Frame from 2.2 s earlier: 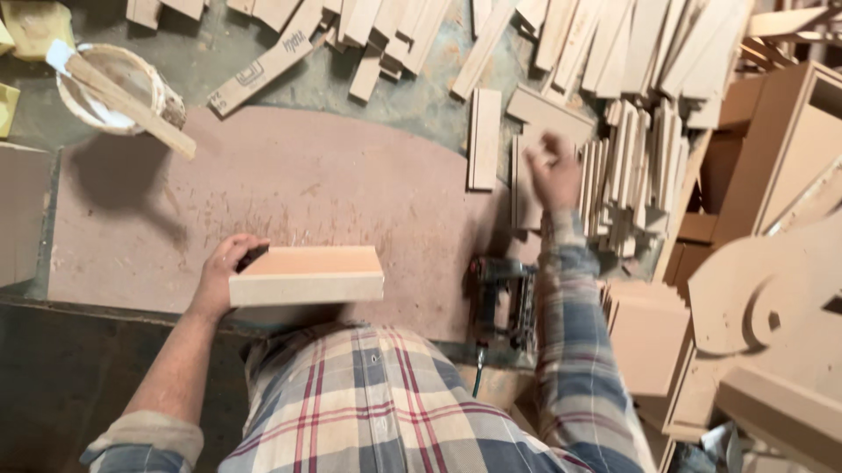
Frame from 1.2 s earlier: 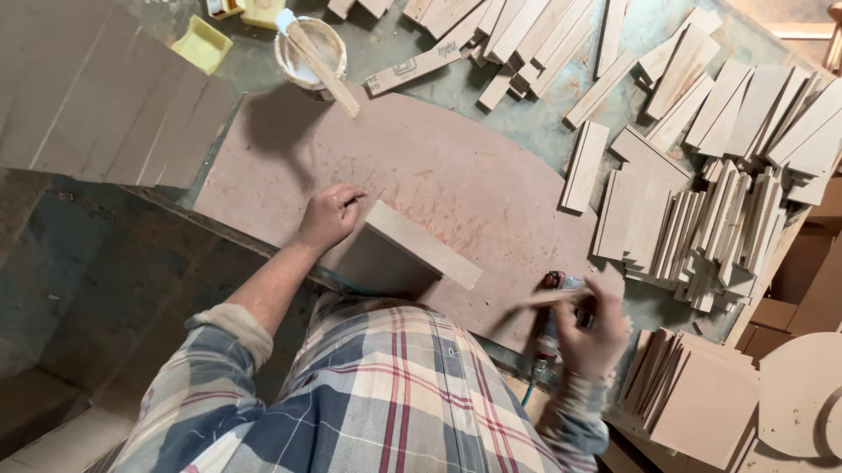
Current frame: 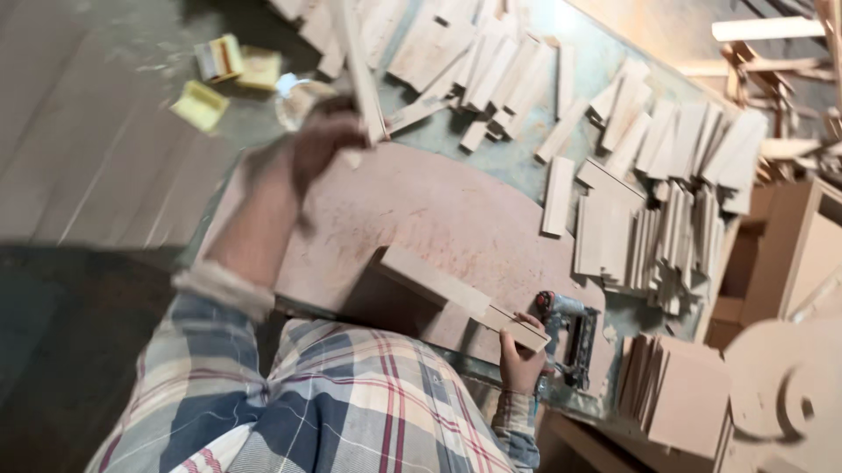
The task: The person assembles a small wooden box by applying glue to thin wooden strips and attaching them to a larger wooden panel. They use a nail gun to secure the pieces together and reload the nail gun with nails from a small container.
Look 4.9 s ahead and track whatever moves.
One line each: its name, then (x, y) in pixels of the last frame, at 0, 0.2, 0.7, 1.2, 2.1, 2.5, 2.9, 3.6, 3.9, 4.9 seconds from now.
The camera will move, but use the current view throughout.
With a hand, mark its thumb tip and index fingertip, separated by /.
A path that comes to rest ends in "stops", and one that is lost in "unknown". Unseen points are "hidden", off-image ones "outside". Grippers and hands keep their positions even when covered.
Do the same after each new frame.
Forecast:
wooden box panel with edge strips: (424, 286) (424, 286) (424, 286) (424, 286) (424, 286) (424, 286) (453, 311) (451, 314) (449, 313) (450, 293)
grooved wooden side strip: (513, 328) (506, 320) (501, 330) (503, 321) (501, 323) (504, 320) (503, 319) (505, 320) (498, 321) (482, 312)
grooved wooden side strip: (358, 72) (251, 189) (336, 258) (349, 259) (366, 255) (378, 254) (384, 265) (394, 265) (388, 269) (397, 246)
left hand: (360, 127)/(377, 106) (316, 231)/(319, 191) (345, 273)/(346, 257) (361, 291)/(367, 263) (371, 285)/(380, 258) (381, 282)/(388, 258) (381, 277)/(380, 264) (376, 275)/(389, 259) (378, 274)/(389, 256) (384, 266)/(389, 259)
right hand: (506, 327)/(520, 312) (504, 325)/(517, 308) (491, 330)/(500, 317) (488, 321)/(479, 324) (468, 322)/(466, 322) (469, 321)/(465, 321) (469, 322)/(464, 321) (470, 324)/(462, 323) (465, 322)/(461, 318) (477, 331)/(484, 298)

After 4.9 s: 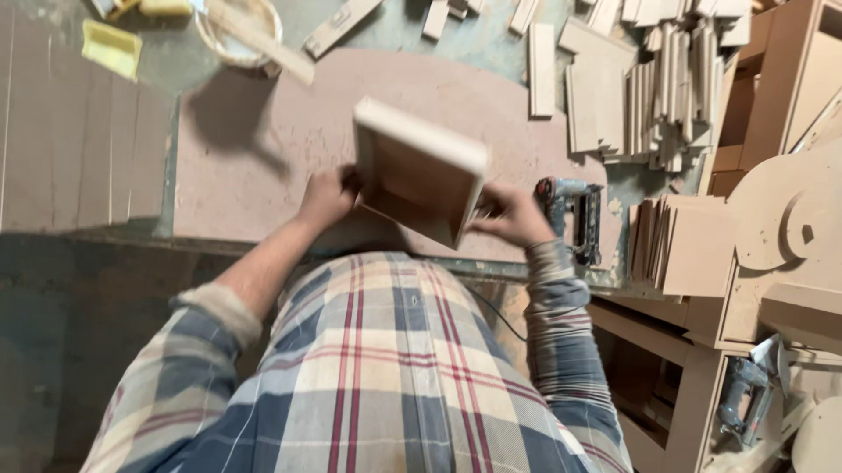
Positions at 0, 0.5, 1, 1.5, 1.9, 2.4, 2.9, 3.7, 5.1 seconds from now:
wooden box panel with edge strips: (416, 173) (432, 148) (445, 154) (470, 164) (478, 157) (455, 162) (413, 142) (383, 149) (367, 151)
pneumatic nail gun with red cap: (571, 215) (571, 215) (571, 215) (571, 215) (569, 218) (527, 256) (513, 249) (492, 247) (484, 245)
left hand: (359, 181)/(363, 173) (403, 213)/(404, 174) (433, 226)/(435, 216) (424, 229)/(427, 218) (432, 216)/(414, 195) (433, 228)/(425, 218) (425, 221)/(428, 208) (424, 219)/(424, 208) (415, 201)/(431, 175)
right hand: (467, 221)/(468, 187) (447, 188)/(459, 158) (457, 226)/(453, 202) (448, 231)/(445, 207) (526, 221)/(573, 201) (524, 243)/(522, 256) (529, 249)/(525, 284) (513, 239)/(509, 279) (496, 235)/(494, 270)

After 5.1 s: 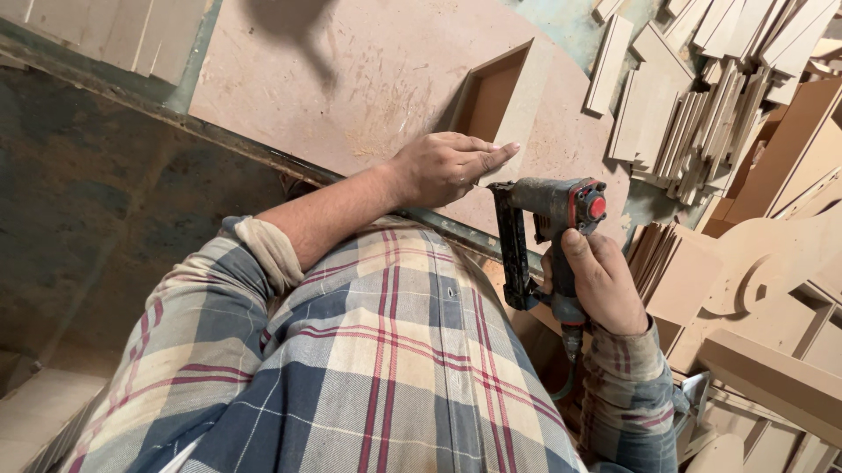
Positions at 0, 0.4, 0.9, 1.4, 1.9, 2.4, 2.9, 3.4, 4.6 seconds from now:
wooden box panel with edge strips: (504, 102) (512, 100) (442, 91) (469, 101) (482, 104) (479, 101) (477, 103) (479, 104) (484, 107)
pneumatic nail gun with red cap: (550, 234) (549, 232) (558, 196) (558, 215) (558, 215) (558, 215) (558, 215) (548, 211) (552, 230)
left hand: (484, 166)/(517, 145) (475, 166)/(517, 145) (423, 148)/(393, 68) (424, 148)/(430, 122) (455, 178)/(465, 165) (459, 178)/(463, 171) (453, 181)/(464, 173) (459, 185)/(460, 174) (476, 181)/(474, 179)
right hand: (570, 228)/(548, 260) (573, 227)/(550, 254) (524, 201)/(561, 189) (476, 184)/(485, 167) (480, 186)/(490, 174) (482, 185)/(490, 175) (484, 184)/(490, 175) (512, 196)/(542, 183) (581, 229)/(548, 260)

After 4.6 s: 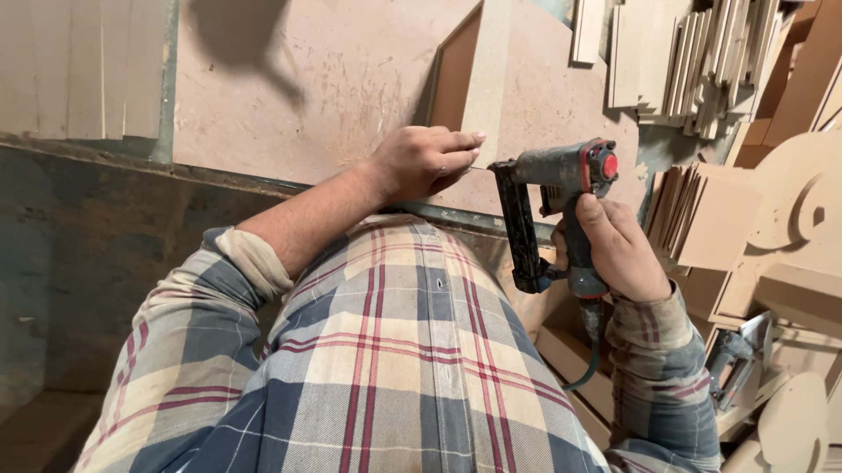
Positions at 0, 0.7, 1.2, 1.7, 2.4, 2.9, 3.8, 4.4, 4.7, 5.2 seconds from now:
wooden box panel with edge strips: (474, 79) (478, 67) (483, 66) (484, 65) (462, 89) stops
pneumatic nail gun with red cap: (555, 200) (549, 197) (538, 195) (540, 187) (736, 195) (729, 231) (564, 180) (566, 151) (571, 142) (573, 158)
left hand: (470, 162)/(467, 160) (456, 164)/(484, 138) (455, 177)/(485, 105) (459, 180)/(482, 102) (619, 175)/(670, 115) (617, 222)/(646, 167) (259, 102)/(232, 81) outside outside outside
right hand: (586, 193)/(559, 232) (575, 193)/(554, 226) (564, 191)/(548, 229) (573, 185)/(549, 211) (736, 273)/(671, 216) (726, 295)/(675, 245) (646, 180)/(594, 171) (605, 144)/(574, 140) (599, 138)/(577, 139) (598, 158)/(580, 159)

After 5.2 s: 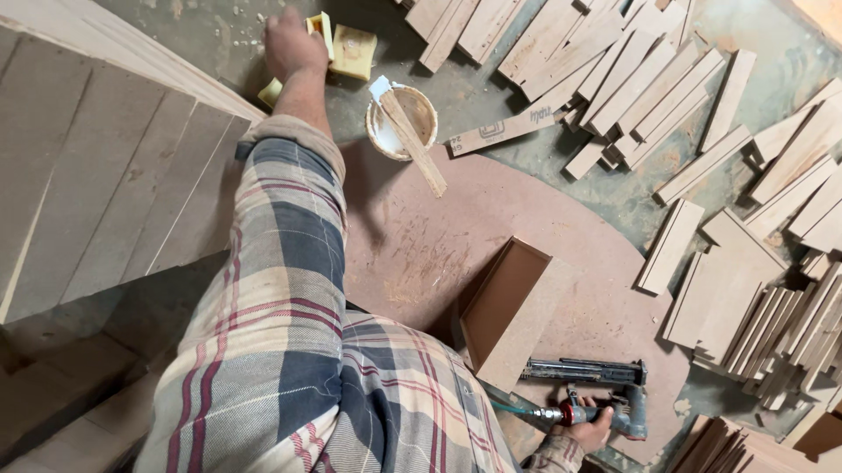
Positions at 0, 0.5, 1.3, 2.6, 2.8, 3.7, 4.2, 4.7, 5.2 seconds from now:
pneumatic nail gun with red cap: (599, 395) (596, 398) (593, 394) (569, 439) stops
small yellow nail container: (320, 34) (318, 34) (316, 17) (351, 297) (355, 303) (361, 342) (407, 339) (416, 333) (406, 332)
bunch of copper-colored nail strips: hidden hidden hidden hidden hidden (319, 337) (355, 336) (375, 352) (370, 363)
left hand: (311, 32)/(295, 17) (310, 41)/(305, 35) (302, 3)/outside (336, 309)/(341, 299) (340, 318)/(347, 306) (327, 359)/(336, 332) (365, 355)/(369, 336) (390, 367)/(385, 339) (380, 366)/(377, 355)
right hand: (623, 406)/(605, 395) (620, 409)/(608, 403) (618, 405)/(605, 397) (441, 415)/(442, 405) (367, 377)/(380, 335) (363, 362)/(353, 332) (408, 355)/(399, 333) (428, 339)/(406, 324) (426, 331)/(403, 316)

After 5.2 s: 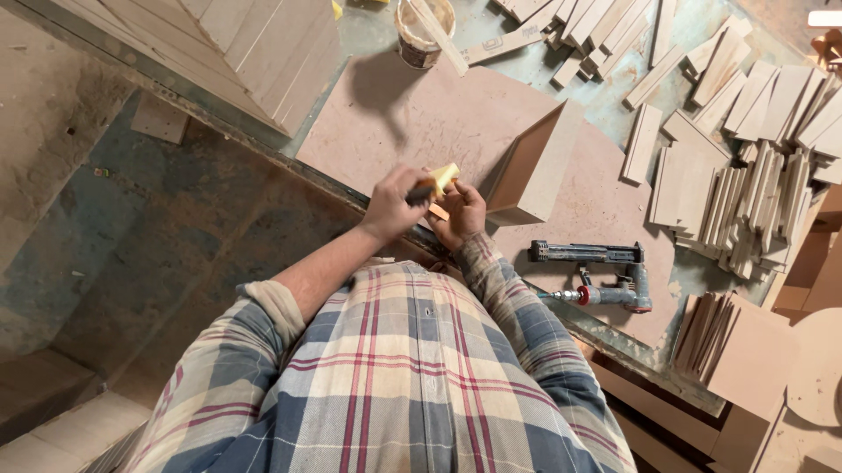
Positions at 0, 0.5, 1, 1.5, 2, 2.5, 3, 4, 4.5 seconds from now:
small yellow nail container: (442, 180) (406, 175) (374, 170) (310, 209) (356, 200) (374, 200) (410, 182) (439, 158) (454, 181)
bunch of copper-colored nail strips: (420, 193) (376, 168) (345, 163) (279, 203) (318, 176) (354, 183) (396, 161) (437, 168) (414, 145)
copper-colored nail strips: (438, 212) (437, 204) (436, 198) (375, 112) (347, 103) stops
left hand: (426, 198)/(427, 180) (397, 176)/(389, 170) (365, 171)/(356, 162) (300, 211)/(293, 203) (331, 187)/(329, 182) (349, 175)/(366, 168) (393, 172)/(395, 145) (427, 184)/(426, 132) (398, 162)/(411, 131)
right hand: (458, 183)/(435, 176) (443, 197)/(432, 189) (453, 180)/(443, 177) (415, 98)/(403, 91) (354, 203)/(360, 193) (372, 205)/(377, 197) (403, 180)/(406, 169) (444, 182)/(436, 167) (471, 203)/(465, 141)

